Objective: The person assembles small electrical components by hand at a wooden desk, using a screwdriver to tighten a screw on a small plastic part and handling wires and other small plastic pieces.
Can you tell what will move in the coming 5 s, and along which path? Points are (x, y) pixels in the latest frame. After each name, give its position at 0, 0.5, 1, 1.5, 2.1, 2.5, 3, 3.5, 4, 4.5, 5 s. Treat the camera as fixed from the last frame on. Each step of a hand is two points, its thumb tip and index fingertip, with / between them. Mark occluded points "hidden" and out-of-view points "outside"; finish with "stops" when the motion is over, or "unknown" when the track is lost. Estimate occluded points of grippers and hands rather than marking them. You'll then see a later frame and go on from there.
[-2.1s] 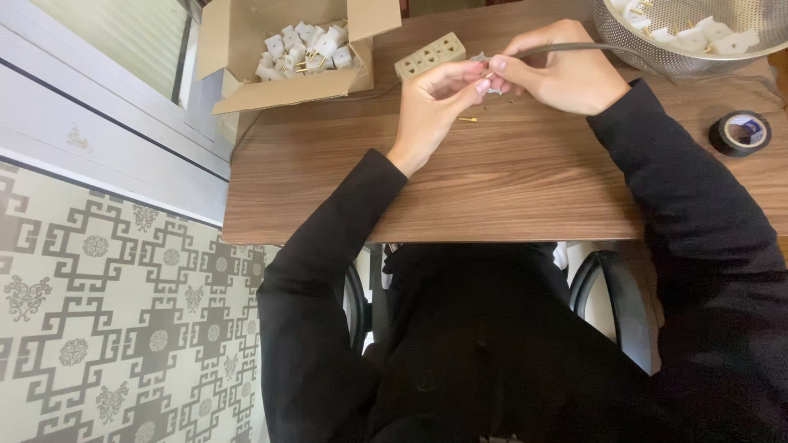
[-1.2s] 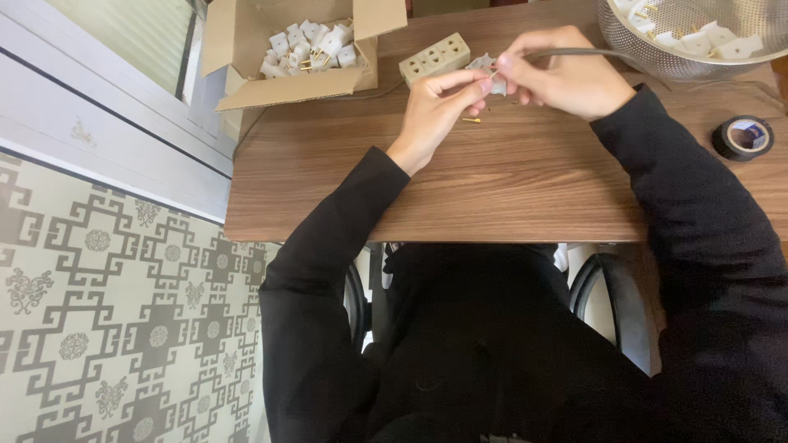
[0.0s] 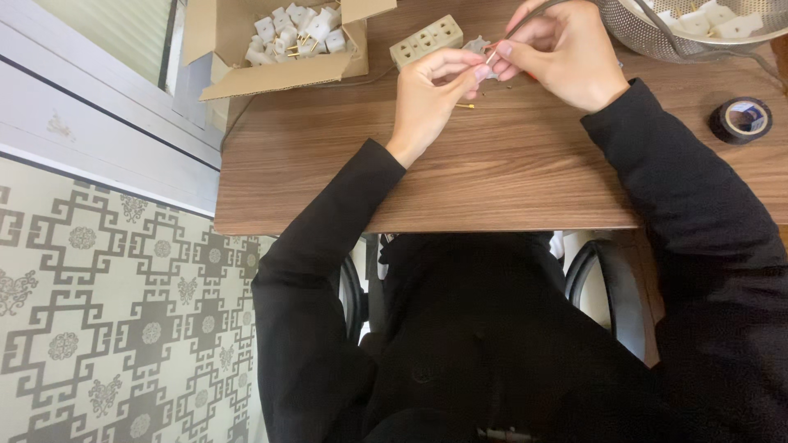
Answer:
grey electrical cable with stripped ends: (635, 4) (641, 6) outside (561, 6) outside (604, 0) outside (582, 3) (595, 4) stops
small brass plug pin: (484, 66) (489, 67) (488, 66) (491, 72) (486, 71) (491, 76) (495, 78) (497, 81) (495, 93) stops
left hand: (489, 70)/(485, 62) (494, 81)/(490, 64) (493, 78)/(483, 70) (493, 80)/(483, 61) (492, 78)/(481, 65) (496, 85)/(491, 76) (494, 89)/(496, 79) (494, 93)/(502, 76) (500, 106)/(493, 100) (498, 106)/(493, 107) (498, 105)/(499, 108)
right hand: (492, 47)/(506, 40) (489, 55)/(514, 35) (491, 62)/(499, 58) (492, 68)/(514, 49) (488, 71)/(504, 58) (499, 42)/(507, 62) (498, 59)/(506, 58) (500, 65)/(505, 55) (496, 83)/(496, 74) (492, 89)/(492, 82) (488, 92)/(489, 74)

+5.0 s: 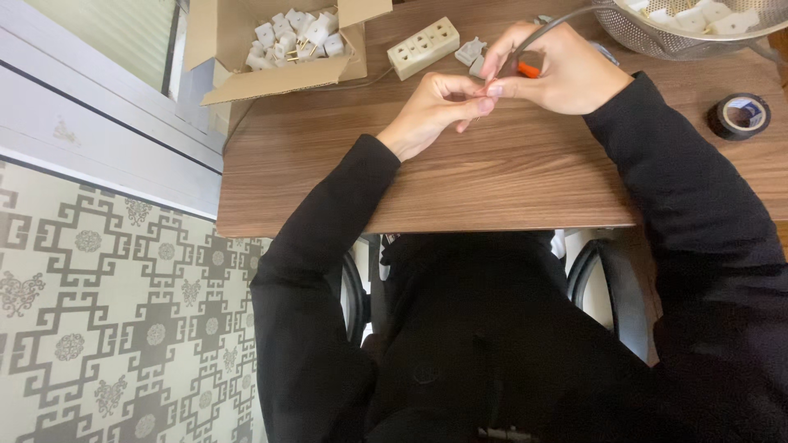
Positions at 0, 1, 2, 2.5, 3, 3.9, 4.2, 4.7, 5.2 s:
grey electrical cable with stripped ends: (591, 7) (578, 9) (561, 16) (587, 41) (587, 58) (593, 63) (591, 64) (592, 70) (602, 72)
small brass plug pin: (488, 97) (489, 96) (478, 107) (466, 102) (469, 102) (476, 96) (477, 95) (478, 97) (488, 91)
left hand: (495, 105)/(496, 108) (487, 97)/(502, 87) (488, 92)/(494, 97) (475, 88)/(482, 89) (476, 88)/(483, 92) (479, 81)/(488, 83) (480, 81)/(488, 83) (480, 83)/(489, 85) (489, 78)/(495, 76)
right hand: (485, 92)/(485, 75) (489, 76)/(489, 71) (484, 79)/(483, 69) (495, 92)/(494, 90) (482, 94)/(496, 96) (486, 84)/(486, 84) (487, 84)/(490, 84) (485, 86)/(490, 88) (497, 82)/(498, 83)

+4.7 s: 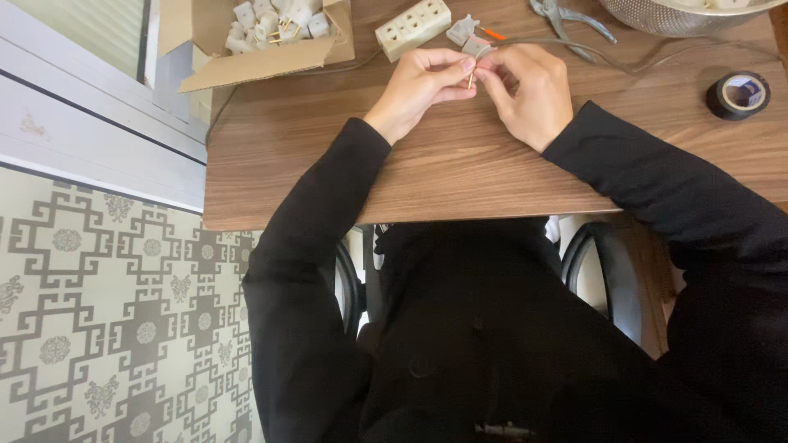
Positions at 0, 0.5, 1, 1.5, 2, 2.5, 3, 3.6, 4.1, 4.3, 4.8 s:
grey electrical cable with stripped ends: (589, 49) (599, 51) (606, 49) (606, 55) (602, 50) (601, 51) (603, 49) (601, 47) (604, 48) (600, 60) (551, 56)
small brass plug pin: (470, 80) (481, 73) (485, 71) (487, 66) (483, 67) stops
orange screwdriver: (494, 34) (494, 34) (494, 34) (494, 34) (494, 34) (494, 34) (494, 34) (494, 34) (550, 57) (560, 72) (630, 64)
left hand: (473, 64)/(482, 66) (482, 60)/(488, 57) (486, 54)/(492, 50) (491, 53)/(496, 46) (486, 51)/(494, 45) (488, 52)/(495, 49) (489, 54)/(495, 52) (483, 51)/(491, 48) stops
right hand: (478, 68)/(484, 70) (491, 64)/(491, 65) (494, 56)/(494, 63) (491, 49)/(487, 65) (492, 57)/(488, 59) (495, 55)/(489, 60) (489, 54)/(488, 60) (519, 73)/(527, 39) (528, 71)/(554, 64) (536, 84)/(564, 86) (569, 75)/(575, 66)

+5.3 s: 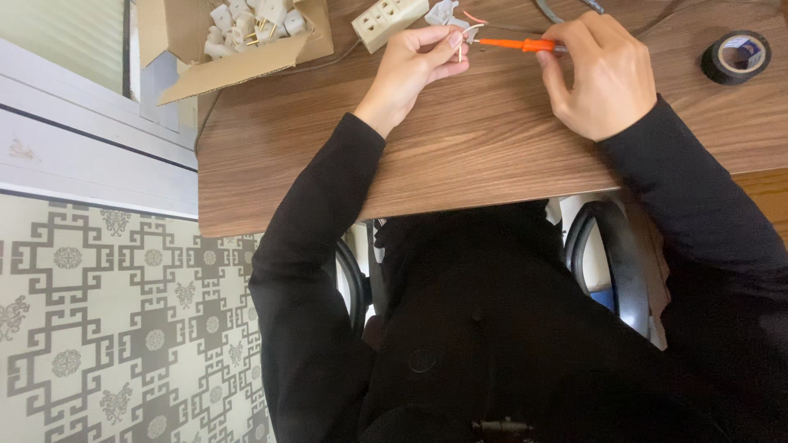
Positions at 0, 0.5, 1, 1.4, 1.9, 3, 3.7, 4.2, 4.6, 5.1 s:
grey electrical cable with stripped ends: (532, 33) (533, 31) (523, 36) (523, 38) (652, 20) (669, 9) stops
orange screwdriver: (529, 46) (533, 45) (524, 45) (513, 50) (508, 53) (514, 40) (518, 49) (518, 47) (517, 44) (516, 51)
right hand: (546, 50)/(550, 39) (546, 49)/(550, 40) (541, 44)/(539, 29) (536, 45)/(537, 37) (532, 44)/(539, 38) (541, 39)/(561, 30) (541, 47)/(558, 28) (543, 40)/(555, 38) (544, 33)/(553, 42) (553, 30)/(554, 49)

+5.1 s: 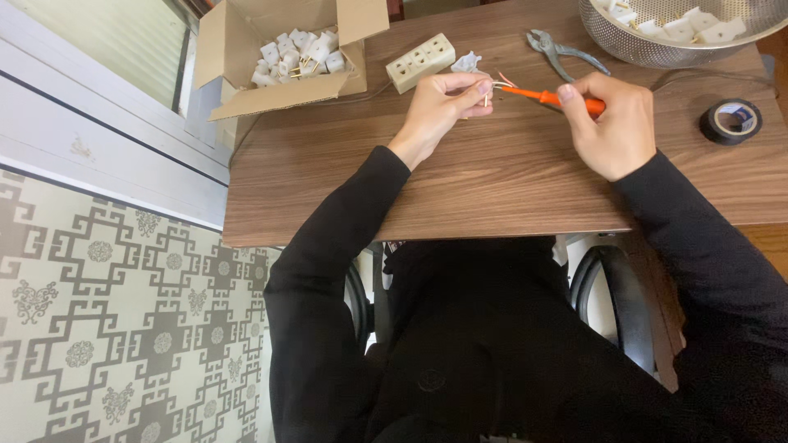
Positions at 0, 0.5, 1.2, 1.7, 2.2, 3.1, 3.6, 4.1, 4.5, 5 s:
grey electrical cable with stripped ends: (665, 78) (552, 109) (560, 115) (567, 121) (547, 111) (642, 103) stops
small brass plug pin: (485, 98) (486, 100) (489, 103) (489, 108) (486, 89) (489, 89) (483, 88) (460, 62) stops
orange screwdriver: (548, 97) (551, 92) (554, 91) (560, 97) (545, 44) (521, 73) (515, 72) (520, 57) stops
left hand: (490, 86)/(496, 82) (489, 86)/(496, 87) (493, 90)/(499, 87) (496, 96)/(501, 97) (492, 92)/(496, 89) (492, 93)/(497, 84) (484, 92)/(489, 80) (459, 67)/(465, 57) stops
right hand: (566, 88)/(566, 104) (564, 97)/(577, 85) (572, 82)/(578, 88) (582, 81)/(583, 87) (511, 69)/(519, 63) (514, 86)/(528, 91) (514, 77)/(527, 79) (536, 56)/(549, 65) (532, 60)/(549, 70) (528, 62)/(552, 71)

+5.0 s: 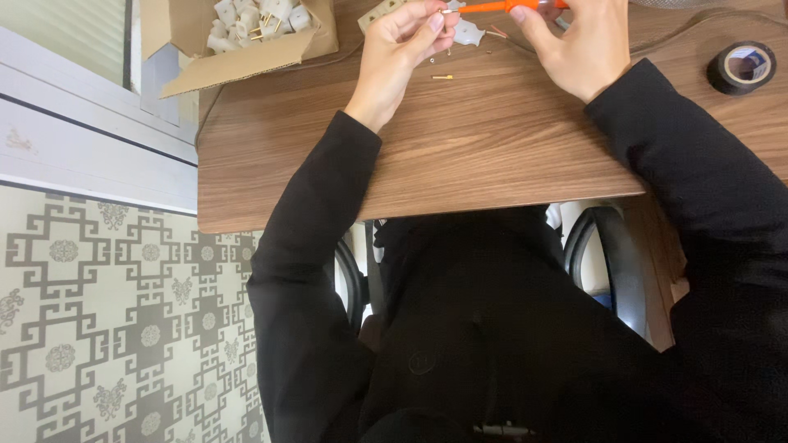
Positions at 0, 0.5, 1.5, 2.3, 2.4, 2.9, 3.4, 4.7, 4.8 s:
small brass plug pin: (442, 14) (443, 15) (441, 12) (437, 11) (437, 12) (437, 9) (433, 9) (470, 29) (473, 32)
left hand: (441, 19)/(448, 5) (442, 17)/(446, 9) (438, 21)/(446, 10) (434, 17)/(442, 7) (434, 16)/(441, 6) (435, 16)/(442, 6) (431, 13)/(438, 5) (471, 33)/(474, 33) (472, 36)/(476, 34)
right hand: (517, 6)/(544, 16) outside/(539, 21) outside outside outside (528, 1)/outside (516, 14)/outside (475, 18)/(483, 43) (478, 22)/(486, 42)

